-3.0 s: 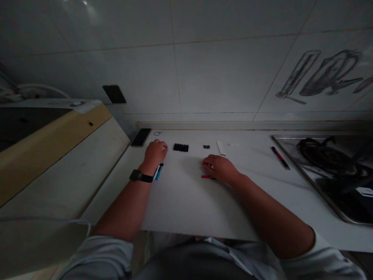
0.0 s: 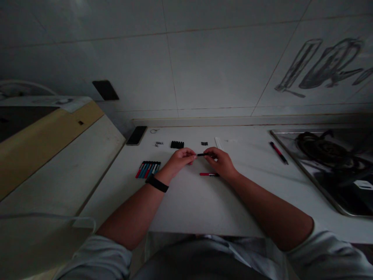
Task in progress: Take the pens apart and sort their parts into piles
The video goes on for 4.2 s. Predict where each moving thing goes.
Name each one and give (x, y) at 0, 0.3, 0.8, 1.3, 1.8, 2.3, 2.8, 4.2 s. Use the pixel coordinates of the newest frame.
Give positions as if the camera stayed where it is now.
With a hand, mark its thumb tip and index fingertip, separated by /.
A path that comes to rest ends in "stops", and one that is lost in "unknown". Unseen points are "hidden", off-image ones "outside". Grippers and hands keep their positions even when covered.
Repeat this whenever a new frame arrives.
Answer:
right hand: (205, 156)/(204, 154) (205, 157)/(203, 154) (205, 157)/(205, 155) (204, 158)/(205, 155) (205, 157)/(205, 156) (205, 157)/(205, 158) (207, 153)/(206, 149) (211, 147)/(208, 148)

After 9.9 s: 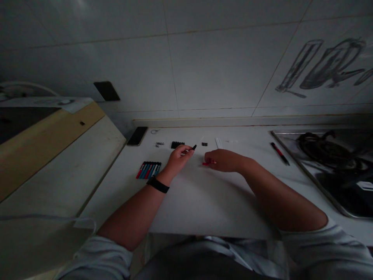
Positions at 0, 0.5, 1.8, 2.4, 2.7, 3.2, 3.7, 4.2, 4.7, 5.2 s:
red pen barrel: (210, 163) (217, 144) (209, 152) stops
left hand: (192, 151)/(192, 150) (194, 154)/(194, 153) (194, 154)/(196, 157) (194, 152)/(194, 153) (194, 154)/(194, 155) (194, 154)/(194, 155) (193, 154)/(194, 156) (194, 155)/(194, 153) (194, 153)/(195, 156) (193, 153)/(193, 152)
right hand: (209, 165)/(209, 165) (216, 145)/(215, 146) (208, 152)/(206, 153) (208, 152)/(205, 152) (208, 152)/(205, 153) (208, 152)/(206, 153) (208, 151)/(206, 153) (208, 152)/(206, 153) (208, 152)/(205, 153) (209, 152)/(205, 148)

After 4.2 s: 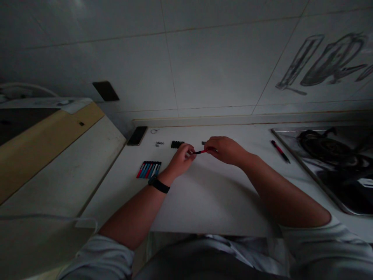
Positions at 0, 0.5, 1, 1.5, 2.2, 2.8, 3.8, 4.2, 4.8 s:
red pen barrel: (209, 151) (209, 151) (207, 150) (204, 141) (210, 139) (206, 145) (271, 142) stops
black pen grip: (198, 152) (198, 152) (196, 151) (196, 149) (204, 151) (203, 156) (279, 157) hidden hidden
left hand: (194, 154)/(194, 152) (194, 152)/(195, 155) (192, 152)/(193, 151) (194, 153)/(194, 150) (198, 158)/(200, 156) (198, 160)/(199, 158) (199, 162)/(200, 162) stops
right hand: (208, 151)/(206, 151) (208, 151)/(205, 152) (209, 151)/(205, 147) (207, 141)/(208, 137) (212, 135)/(212, 130) (207, 140)/(207, 135) (267, 140)/(267, 137) (268, 141)/(269, 139) (269, 143)/(270, 140)

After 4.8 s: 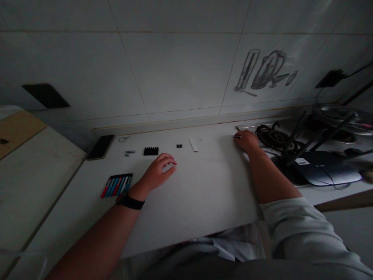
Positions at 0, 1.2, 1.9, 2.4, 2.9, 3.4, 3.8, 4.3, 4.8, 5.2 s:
blue pen barrel: (128, 183) (128, 183) (128, 183) (128, 183) (136, 182) (162, 175) (171, 163) (172, 154) (176, 164) (176, 163)
left hand: (175, 167)/(176, 166) (175, 167)/(176, 167) (173, 165)/(175, 162) (137, 157)/(137, 153) (144, 170)/(139, 165) (162, 177)/(164, 175) (173, 167)/(174, 160) (175, 155)/(173, 153) (178, 163)/(175, 163) (178, 163)/(176, 162)
right hand: (235, 139)/(236, 136) (238, 140)/(236, 136) (224, 129)/(221, 126) (180, 168)/(173, 168) (181, 167)/(174, 168) (180, 169)/(174, 168) (179, 168)/(176, 167) (180, 159)/(178, 160) (193, 145)/(191, 144) (213, 141)/(210, 137)

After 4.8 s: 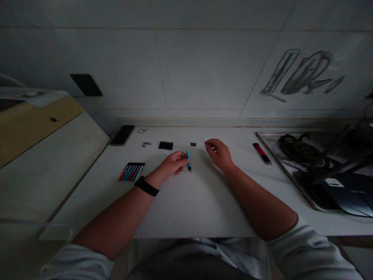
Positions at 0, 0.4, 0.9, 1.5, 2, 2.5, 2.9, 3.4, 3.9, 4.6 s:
blue pen barrel: (189, 161) (189, 161) (190, 161) (191, 157) (192, 157) (195, 155) (195, 161) (191, 173) (195, 177) (195, 177)
left hand: (191, 161)/(188, 160) (191, 161)/(188, 159) (192, 161)/(189, 160) (190, 161)/(192, 158) (190, 161)/(192, 158) (192, 161)/(191, 153) (186, 154)/(186, 149) (153, 142)/(154, 136) (143, 147)/(146, 145) (155, 144)/(155, 143)
right hand: (208, 146)/(206, 144) (229, 144)/(226, 140) (230, 139)/(229, 139) (199, 152)/(197, 150) (196, 156)/(196, 153) (198, 153)/(198, 150) (196, 163)/(191, 158) (188, 175)/(185, 174) (191, 167)/(188, 166) (195, 164)/(190, 163)

